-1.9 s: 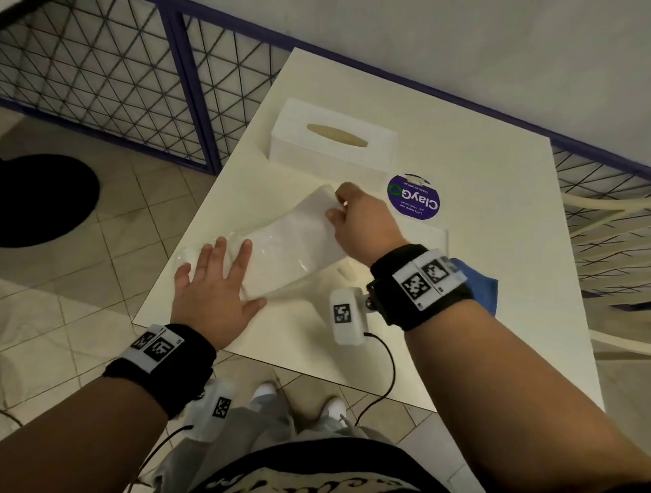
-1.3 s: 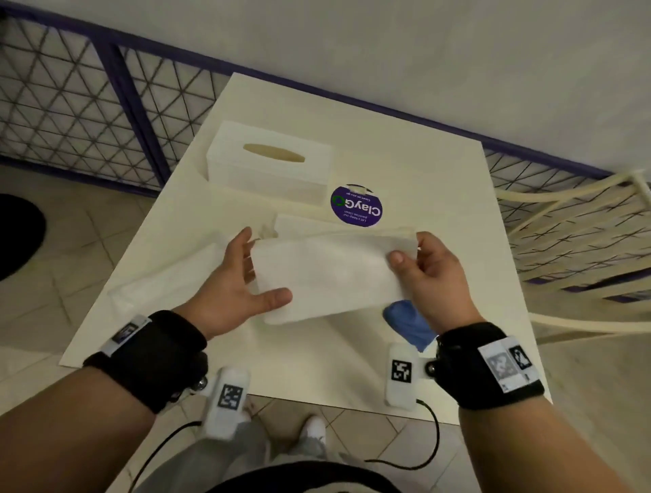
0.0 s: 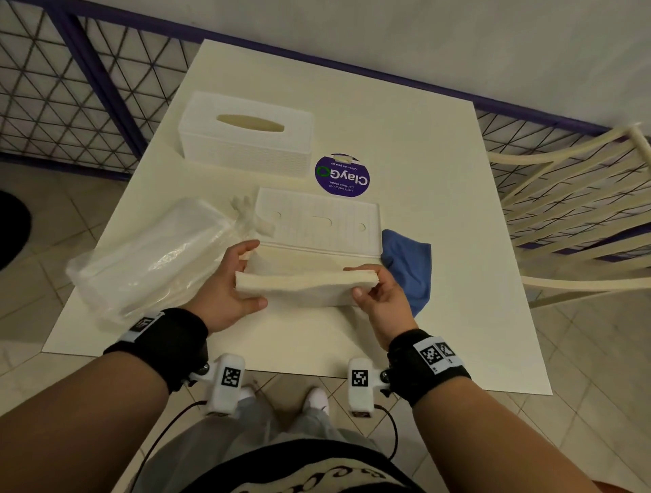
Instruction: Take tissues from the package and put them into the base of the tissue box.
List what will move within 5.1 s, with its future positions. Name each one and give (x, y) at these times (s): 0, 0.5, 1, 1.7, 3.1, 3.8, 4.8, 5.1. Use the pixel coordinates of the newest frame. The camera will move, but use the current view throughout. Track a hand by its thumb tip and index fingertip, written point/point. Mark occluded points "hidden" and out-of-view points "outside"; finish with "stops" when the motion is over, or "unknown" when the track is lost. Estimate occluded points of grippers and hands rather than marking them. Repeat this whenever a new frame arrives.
stack of white tissues: (305, 286) (317, 255) (322, 219) (318, 210) stops
stack of white tissues: (155, 260) (155, 260) (155, 260) (155, 260) (155, 260) (150, 236) (302, 237) (302, 260)
clear plastic tissue package: (155, 260) (155, 260) (155, 260) (155, 260) (129, 246) (127, 254) (133, 249) (133, 249)
left hand: (269, 304)/(260, 249) (274, 247)/(269, 235) (281, 207)/(268, 201) (224, 212)/(195, 177) (182, 285)/(121, 215) (186, 285)/(108, 225) (256, 245)/(253, 222) (254, 271)/(258, 234)
right hand: (352, 293)/(352, 273) (363, 257)/(363, 249) (362, 218)/(372, 210) (299, 200)/(290, 190) (159, 217)/(187, 222) (171, 205)/(169, 194) (345, 252)/(352, 233) (340, 283)/(349, 251)

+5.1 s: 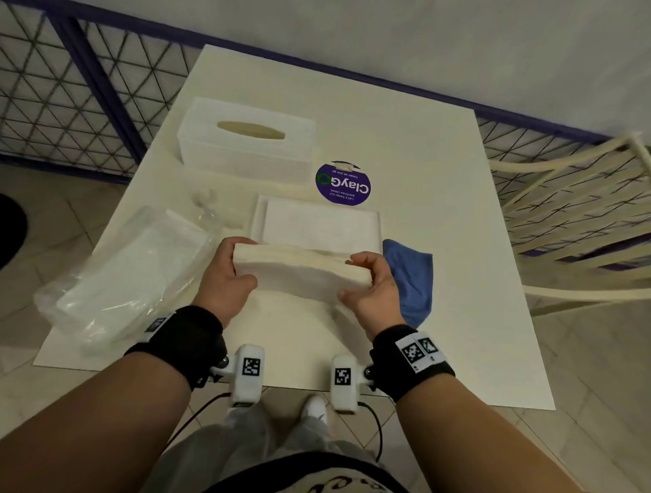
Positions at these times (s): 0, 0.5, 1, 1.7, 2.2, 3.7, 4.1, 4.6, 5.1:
stack of white tissues: (302, 271) (311, 244) (321, 219) (319, 224) (319, 224) (319, 224) (319, 224) (319, 224) hidden
stack of white tissues: (134, 272) (134, 272) (134, 272) (134, 272) (129, 248) (299, 257) (303, 280) (329, 197) (328, 205)
clear plastic tissue package: (130, 274) (130, 274) (130, 274) (130, 274) (118, 271) (126, 257) stops
left hand: (253, 282)/(257, 245) (260, 254)/(256, 229) (281, 218)/(263, 189) (170, 290)/(117, 219) (171, 315)/(107, 243) (257, 271)/(250, 254) (263, 291)/(254, 260) (285, 194)/(257, 161) (301, 197)/(295, 164)
right hand: (341, 295)/(350, 263) (351, 262)/(358, 248) (364, 219)/(380, 206) (202, 203)/(191, 194) (168, 232)/(186, 233) (350, 270)/(356, 258) (344, 293)/(351, 264) (372, 200)/(394, 182) (359, 195)/(367, 180)

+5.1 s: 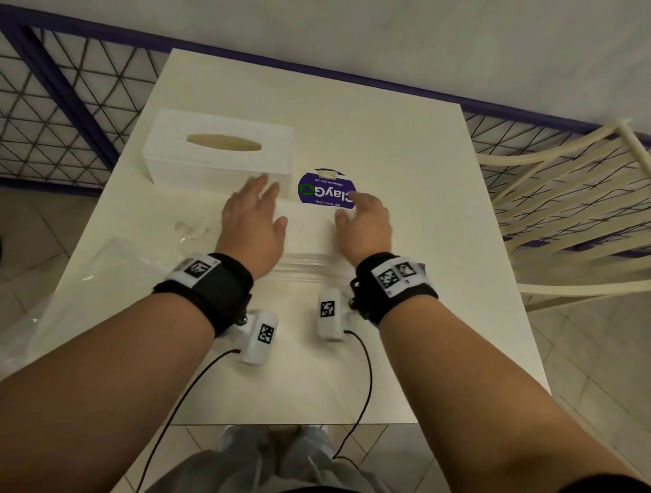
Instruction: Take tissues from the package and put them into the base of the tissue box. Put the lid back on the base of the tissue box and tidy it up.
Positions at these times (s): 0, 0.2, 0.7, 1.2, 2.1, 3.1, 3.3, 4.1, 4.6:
white tissue box lid with oval slot: (221, 152) (221, 152) (221, 152) (221, 152) (293, 160) (306, 234) stops
left hand: (281, 215)/(272, 180) (296, 237)/(294, 208) (292, 244)/(273, 211) (282, 223)/(266, 194) (205, 166)/(206, 172) (233, 226)/(231, 234) (233, 231)/(231, 238) (256, 242)/(247, 209) (265, 241)/(247, 205)
right hand: (343, 208)/(352, 191) (302, 232)/(303, 208) (321, 235)/(336, 213) (312, 223)/(327, 206) (375, 161)/(373, 164) (379, 232)/(376, 235) (381, 236)/(380, 237) (371, 239)/(374, 209) (350, 238)/(347, 218)

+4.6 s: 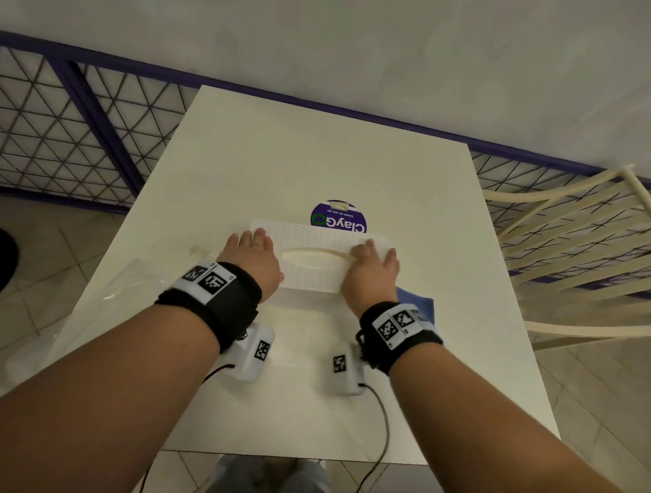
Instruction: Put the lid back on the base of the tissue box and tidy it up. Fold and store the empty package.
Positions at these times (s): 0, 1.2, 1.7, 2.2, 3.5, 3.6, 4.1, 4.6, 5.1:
white tissue box lid with oval slot: (317, 264) (307, 261) (317, 263) (328, 232) (324, 238) stops
stack of white tissues: (315, 259) (311, 251) (321, 254) (333, 221) stops
clear plastic tissue package: (107, 305) (107, 305) (107, 305) (107, 305) (133, 317) (108, 330) (189, 276) (318, 287) (319, 325)
left hand: (278, 269)/(263, 234) (277, 270)/(266, 236) (257, 294)/(256, 275) (261, 255)/(270, 247) (100, 315)/(96, 306) (89, 320)/(80, 318) (161, 271)/(168, 273) (265, 292)/(279, 277) (259, 305)/(267, 301)
right hand: (359, 270)/(357, 249) (329, 231)/(324, 231) (373, 287)/(371, 273) (373, 253)/(369, 250) (122, 336)/(160, 353) (127, 334)/(154, 342) (238, 269)/(239, 255) (357, 296)/(347, 280) (361, 312)/(349, 289)

